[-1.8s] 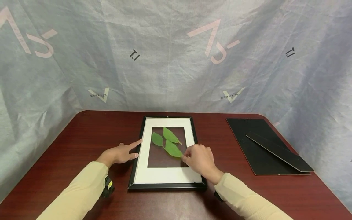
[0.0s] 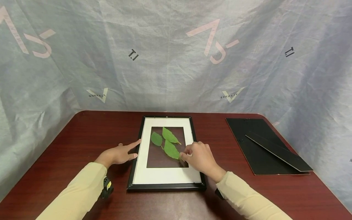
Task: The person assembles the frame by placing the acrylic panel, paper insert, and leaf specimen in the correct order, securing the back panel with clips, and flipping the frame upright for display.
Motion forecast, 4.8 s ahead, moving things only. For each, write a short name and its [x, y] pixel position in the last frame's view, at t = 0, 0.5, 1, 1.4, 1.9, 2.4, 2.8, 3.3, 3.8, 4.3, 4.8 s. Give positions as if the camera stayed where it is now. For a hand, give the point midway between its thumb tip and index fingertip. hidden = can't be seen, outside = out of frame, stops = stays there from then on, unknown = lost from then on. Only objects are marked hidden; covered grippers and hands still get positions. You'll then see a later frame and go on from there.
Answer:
black picture frame with white mat: [167, 150] [167, 150] [167, 150] [169, 150] [181, 150] stops
large green leaf: [172, 150] [187, 150] stops
right hand: [185, 156] [195, 144] [198, 147] [200, 147] [210, 148] [212, 148] [216, 146] [239, 141] [262, 139] [278, 144] [291, 144]

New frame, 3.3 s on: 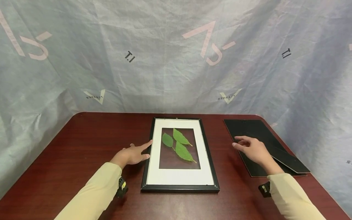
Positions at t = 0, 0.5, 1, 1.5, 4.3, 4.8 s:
right hand: [236, 142] [259, 141] [275, 145] [288, 146] [274, 159] unknown

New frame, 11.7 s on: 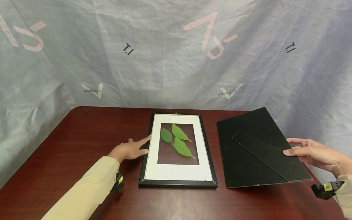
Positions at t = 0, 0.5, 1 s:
black back panel with stand: hidden [251, 143] [235, 134]

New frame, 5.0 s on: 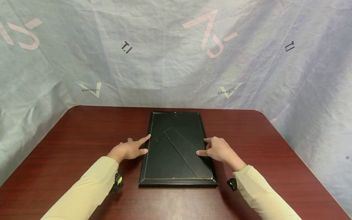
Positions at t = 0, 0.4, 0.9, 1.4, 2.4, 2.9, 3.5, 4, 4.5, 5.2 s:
right hand: [203, 147] [200, 146] [202, 146] [203, 146] [205, 147] [207, 147] [209, 146] [207, 147] [210, 167] [211, 173]

